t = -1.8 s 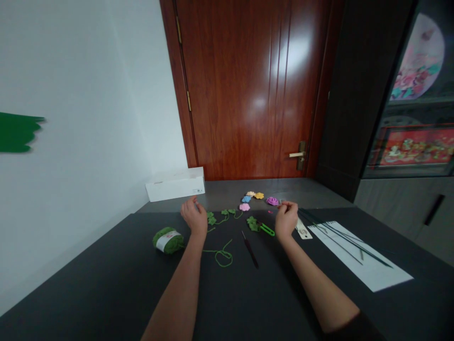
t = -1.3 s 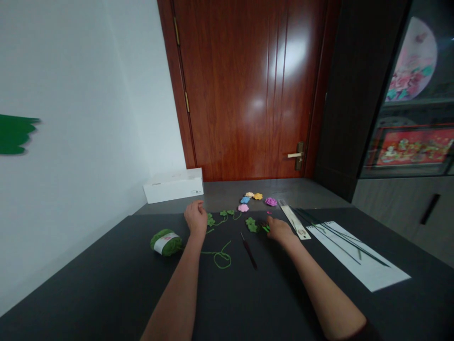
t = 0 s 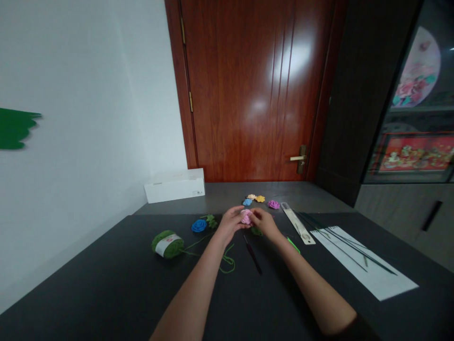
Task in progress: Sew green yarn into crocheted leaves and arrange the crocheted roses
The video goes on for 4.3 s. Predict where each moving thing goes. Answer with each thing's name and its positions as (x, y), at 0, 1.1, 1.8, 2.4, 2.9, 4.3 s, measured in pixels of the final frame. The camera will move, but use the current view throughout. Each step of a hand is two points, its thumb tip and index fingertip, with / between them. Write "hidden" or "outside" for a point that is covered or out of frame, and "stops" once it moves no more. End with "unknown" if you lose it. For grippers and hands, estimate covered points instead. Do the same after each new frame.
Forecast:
pink crocheted rose: (246, 217) (242, 217) (243, 226) stops
purple crocheted rose: (274, 205) (274, 205) (274, 205) (274, 205) (273, 202) (253, 222)
green crocheted leaf piece: (256, 231) (256, 231) (255, 232) (251, 214) (244, 215) (244, 218)
left hand: (245, 212)/(243, 209) (242, 217)/(240, 209) (243, 224)/(242, 223) (249, 212)/(247, 212) (248, 215)/(243, 211) (248, 214)/(244, 216)
right hand: (249, 212)/(248, 215) (246, 211)/(247, 214) (255, 234)/(255, 230) (252, 215)/(255, 215) (272, 203)/(271, 198) (249, 217)/(248, 219)

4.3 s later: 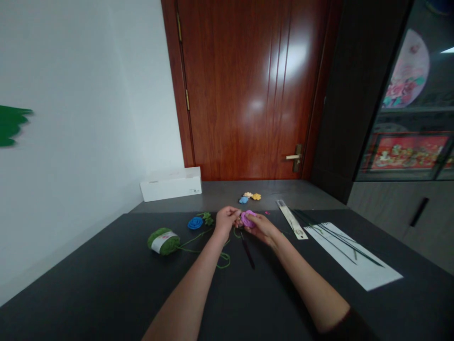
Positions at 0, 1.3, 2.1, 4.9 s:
purple crocheted rose: (248, 219) (244, 211) (240, 212) hidden
dark blue crocheted rose: (195, 223) (195, 223) (195, 223) (210, 217)
light blue crocheted rose: (243, 200) (243, 200) (243, 200) (242, 214)
left hand: (243, 211)/(240, 214) (247, 214)/(242, 217) (244, 214)/(240, 208) (211, 212)/(207, 211)
right hand: (244, 214)/(243, 216) (248, 211)/(242, 205) (248, 213)/(254, 199) (241, 211)/(242, 216)

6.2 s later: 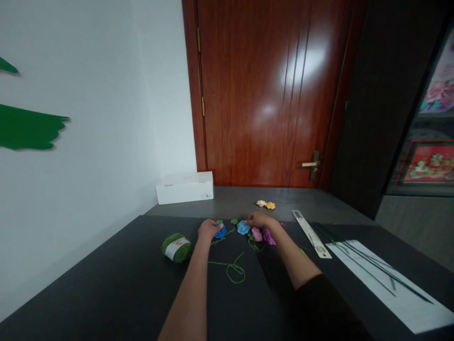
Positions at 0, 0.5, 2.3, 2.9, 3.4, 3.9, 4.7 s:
yellow crocheted rose: (270, 206) (267, 206) (232, 217) (233, 223) stops
cream crocheted rose: (261, 203) (261, 203) (206, 213) (220, 216) (222, 221) stops
left hand: (220, 225)/(217, 228) (209, 220)/(210, 217) (207, 211)/(203, 213) (218, 220)/(222, 218) (212, 210)/(216, 211) (210, 208)/(214, 213) (233, 211)/(234, 216)
right hand: (246, 223)/(249, 222) (268, 212)/(265, 204) (228, 212)/(233, 215) (232, 217)/(232, 219) (275, 200)/(270, 199) (310, 218)/(303, 218) (288, 225)/(285, 226)

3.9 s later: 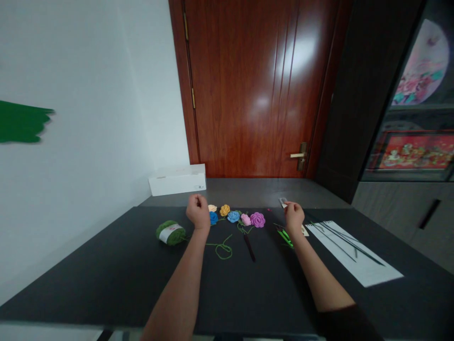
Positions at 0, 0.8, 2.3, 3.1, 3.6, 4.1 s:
clear needle case with cream card: (301, 227) (301, 227) (301, 227) (280, 194) (237, 207) (237, 207)
left hand: (200, 197)/(203, 201) (221, 199)/(222, 203) (220, 200)/(221, 204) (234, 197)/(234, 198) (222, 196)/(210, 193) (231, 198)/(229, 194)
right hand: (290, 203)/(285, 204) (271, 210)/(269, 211) (302, 215)/(299, 216) (285, 205)/(286, 207) (250, 219)/(254, 220) (248, 218)/(251, 219)

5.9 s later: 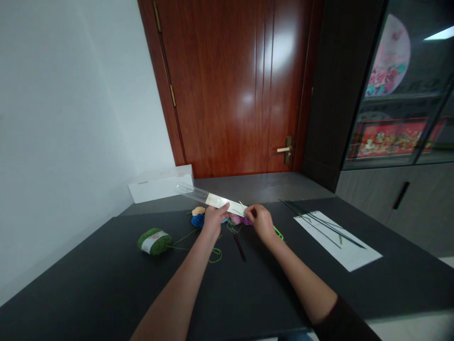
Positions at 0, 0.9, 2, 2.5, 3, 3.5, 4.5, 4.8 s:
left hand: (233, 204)/(227, 201) (239, 210)/(235, 207) (240, 211)/(235, 206) (242, 213)/(238, 211) (240, 214)/(239, 213) (242, 213)/(238, 209) stops

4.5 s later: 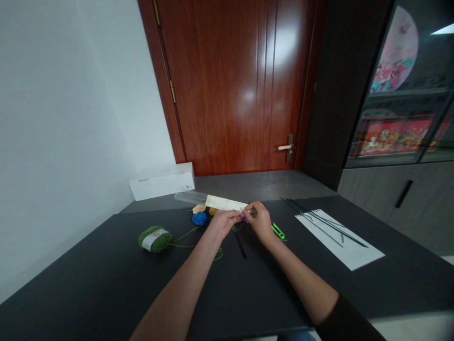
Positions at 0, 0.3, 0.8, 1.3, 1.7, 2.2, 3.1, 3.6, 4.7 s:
clear needle case with cream card: (219, 203) (220, 202) (224, 199) (225, 197) (228, 195) (223, 201) (223, 198) (227, 197) (268, 204)
left hand: (242, 214)/(239, 210) (245, 214)/(241, 207) (245, 217)/(242, 211) (245, 215)/(243, 209) (247, 213)/(243, 208) (216, 192)/(220, 189) (222, 193)/(228, 193) (230, 198)/(236, 199) (237, 207)/(236, 203)
right hand: (246, 210)/(247, 212) (246, 209)/(248, 213) (246, 210)/(248, 213) (247, 209)/(247, 214) (246, 209)/(248, 215) (232, 220)/(238, 221) (234, 217)/(238, 217) (236, 214)/(240, 219) (276, 211)/(274, 218)

